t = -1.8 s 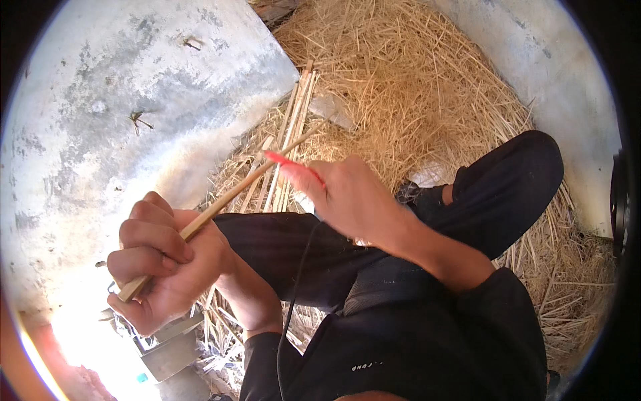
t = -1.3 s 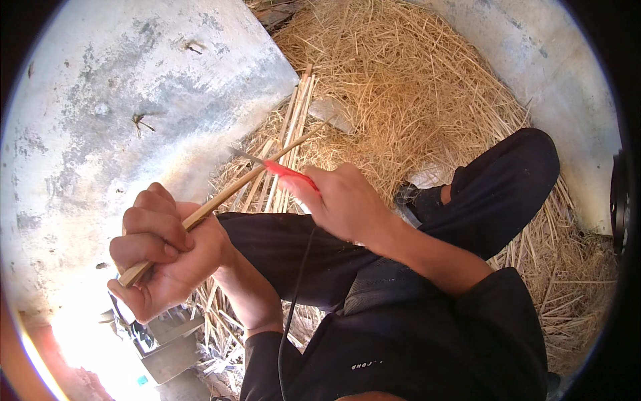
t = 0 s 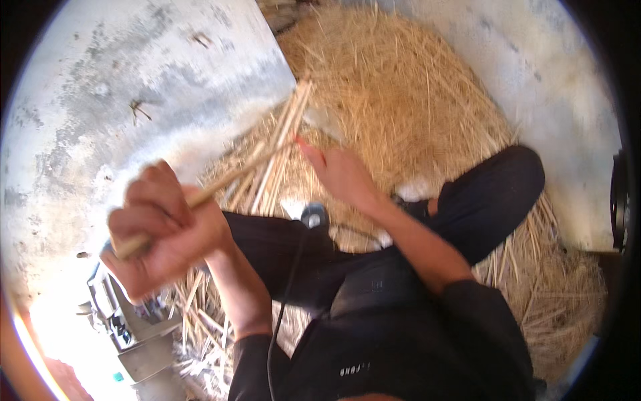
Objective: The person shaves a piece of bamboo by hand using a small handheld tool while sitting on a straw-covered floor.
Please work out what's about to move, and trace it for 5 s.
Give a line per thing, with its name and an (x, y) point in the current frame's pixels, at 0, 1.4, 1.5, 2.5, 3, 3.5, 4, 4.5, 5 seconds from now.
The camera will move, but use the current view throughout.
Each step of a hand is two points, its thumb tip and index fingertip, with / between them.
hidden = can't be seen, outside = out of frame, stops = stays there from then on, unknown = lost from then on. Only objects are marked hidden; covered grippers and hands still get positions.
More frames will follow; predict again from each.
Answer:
long bamboo strip: (225, 180) (240, 141) (241, 142) (240, 143) (249, 134) (253, 143) (262, 147) (251, 150) (249, 149)
red utility knife: (303, 145) (310, 99) (312, 99) (328, 116) (314, 121) (285, 159) (320, 135) (277, 160) (293, 162)
left hand: (109, 257)/(161, 236) (118, 197)/(177, 190) (120, 199)/(179, 191) (127, 206)/(177, 200) (123, 190)/(173, 191) (141, 200)/(179, 202) (141, 227)/(195, 190) (135, 229)/(194, 190) (118, 231)/(188, 184)
right hand: (303, 154)/(326, 180) (322, 121)/(327, 124) (324, 120)/(329, 123) (338, 137)/(338, 137) (328, 126)/(332, 141) (303, 167)/(310, 187) (331, 152)/(339, 164) (305, 173)/(314, 187) (317, 174)/(321, 186)

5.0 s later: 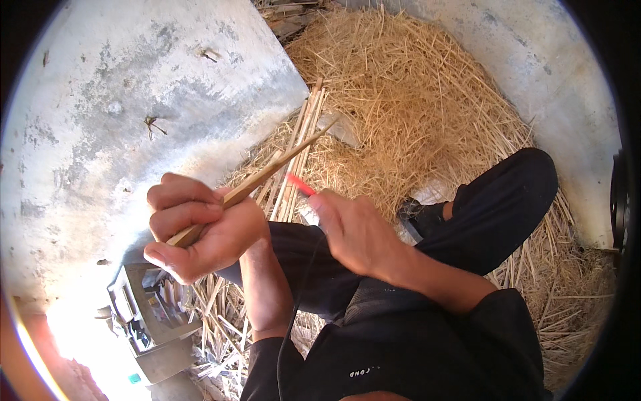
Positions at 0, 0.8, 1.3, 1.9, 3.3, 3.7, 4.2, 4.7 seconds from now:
long bamboo strip: (255, 180) (261, 184) (249, 184) (257, 189) (304, 181) (272, 171) (263, 177) (279, 181)
red utility knife: (301, 185) (319, 170) (327, 154) (283, 189) (323, 184) (332, 165) (320, 153) (315, 172)
left hand: (140, 254)/(202, 212) (154, 257)/(219, 222) (144, 253)/(204, 221) (152, 245)/(209, 222) (210, 246)/(257, 226) (160, 232)/(216, 213) (163, 234)/(220, 212) (172, 236)/(235, 212)
right hand: (324, 197)/(329, 207) (329, 189)/(332, 197) (338, 167)/(340, 179) (309, 196)/(317, 202) (334, 197)/(343, 204) (340, 176)/(348, 190) (339, 181)/(342, 195) (337, 175)/(341, 191)

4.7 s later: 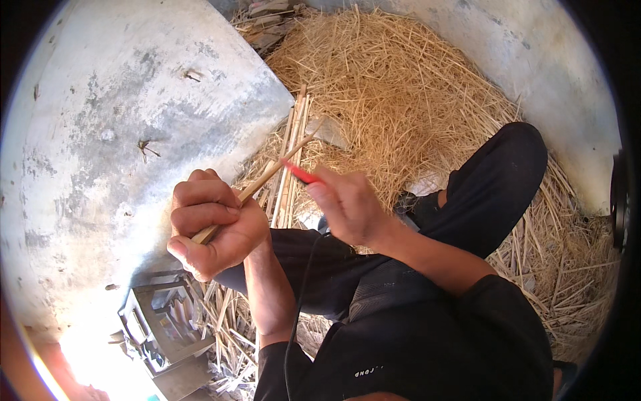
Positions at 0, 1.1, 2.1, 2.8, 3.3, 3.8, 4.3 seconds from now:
long bamboo strip: (258, 183) (245, 181) (253, 178) (259, 181) (254, 182) stops
red utility knife: (299, 173) (291, 151) (287, 171) (304, 167) (312, 150) (304, 159) (299, 170)
left hand: (165, 241)/(222, 216) (147, 227)/(199, 222) (152, 232)/(208, 217) (163, 232)/(220, 215) (153, 232)/(210, 217) (149, 230)/(210, 213) (155, 233)/(212, 200)
right hand: (320, 173)/(328, 189) (308, 171)/(318, 191) (306, 180)/(319, 191) (317, 178)/(332, 188) (330, 167)/(340, 186) (316, 174)/(325, 190) (308, 186)/(329, 204)

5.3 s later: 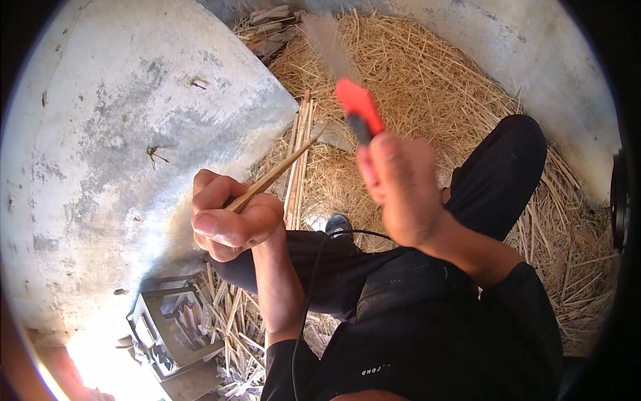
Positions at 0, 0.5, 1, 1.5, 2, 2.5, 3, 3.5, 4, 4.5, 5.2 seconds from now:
long bamboo strip: (272, 175) (266, 174) (263, 175) (260, 168) (257, 169) (260, 172) (257, 173) (255, 180) (255, 188) (264, 186) (246, 184)
red utility knife: (358, 105) (301, 174) (320, 128) (315, 147) (310, 157) (304, 161) (310, 147) (312, 145) (314, 161) (325, 158) (302, 156)
left hand: (195, 216)/(241, 202) (182, 214)/(229, 201) (189, 218)/(233, 202) (164, 219)/(209, 206) (154, 216)/(200, 204) (142, 245)/(196, 222) (127, 243)/(188, 222) (132, 262)/(188, 226) (133, 262)/(189, 232) (139, 261)/(198, 244) (128, 241)/(182, 237)
right hand: (343, 161)/(348, 183) (312, 181)/(329, 191) (340, 165)/(347, 180) (324, 163)/(326, 180) (311, 166)/(325, 180) (313, 168)/(327, 181) (323, 161)/(331, 177) (321, 159)/(326, 170) (325, 163)/(339, 178) (328, 162)/(349, 182) (317, 162)/(331, 179)

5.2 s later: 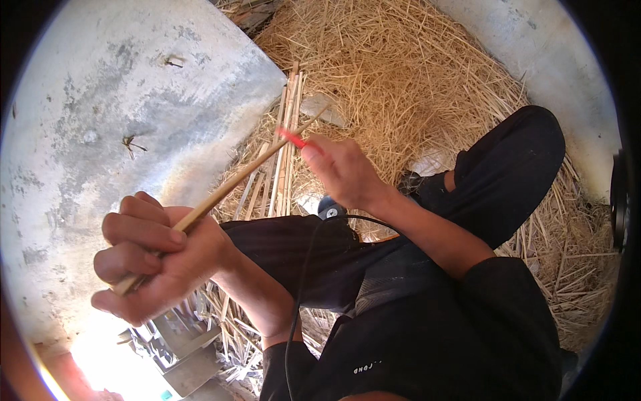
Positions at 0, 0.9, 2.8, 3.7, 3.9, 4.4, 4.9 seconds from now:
long bamboo strip: (222, 190) (222, 185) (245, 187) (223, 202) (221, 213) stops
red utility knife: (293, 138) (317, 140) (307, 152) (268, 196) (286, 173) (265, 174) (317, 147)
left hand: (91, 286)/(151, 268) (90, 283)/(148, 263) (92, 337)/(147, 287) (88, 332)/(143, 285) (94, 336)/(152, 287) (92, 333)/(149, 288) (90, 333)/(151, 287)
right hand: (312, 146)/(328, 164) (324, 148)/(342, 166) (319, 172)/(330, 167) (289, 209)/(307, 201) (305, 200)/(321, 195) (282, 201)/(297, 182) (324, 160)/(334, 156)

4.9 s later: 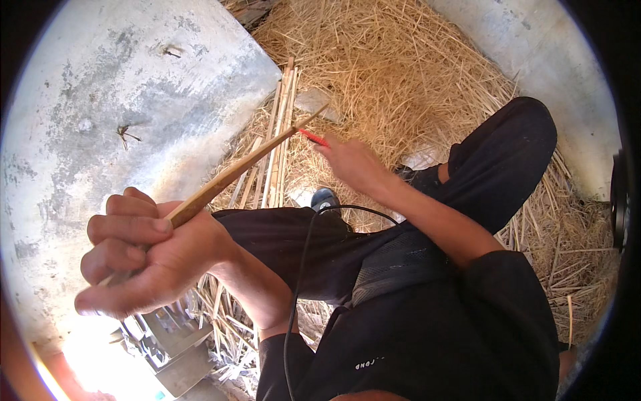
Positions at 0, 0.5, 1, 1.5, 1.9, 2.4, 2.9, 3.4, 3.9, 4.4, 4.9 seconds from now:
long bamboo strip: (218, 183) (217, 184) (212, 186) (212, 181) (211, 179) (219, 173) (213, 170) (206, 183) (211, 178) (223, 174) (224, 179)
red utility knife: (312, 137) (305, 133) (333, 124) (285, 135) (318, 104) (311, 134) (295, 133) (275, 120) (289, 126) (306, 135) (322, 112)
left hand: (75, 313)/(144, 265) (83, 312)/(144, 262) (80, 317)/(140, 266) (69, 309)/(128, 263) (70, 308)/(134, 256) (70, 303)/(131, 255) (63, 293)/(121, 253) (69, 291)/(124, 252) (69, 292)/(128, 248) (71, 314)/(131, 257) (76, 318)/(135, 260)
right hand: (319, 150)/(329, 147) (313, 146)/(323, 141) (341, 135)/(349, 133) (294, 150)/(302, 149) (333, 130)/(326, 118) (318, 140)/(328, 141) (301, 144)/(313, 143) (287, 137)/(305, 140) (308, 141)/(316, 145) (319, 143)/(330, 153) (335, 134)/(341, 141)

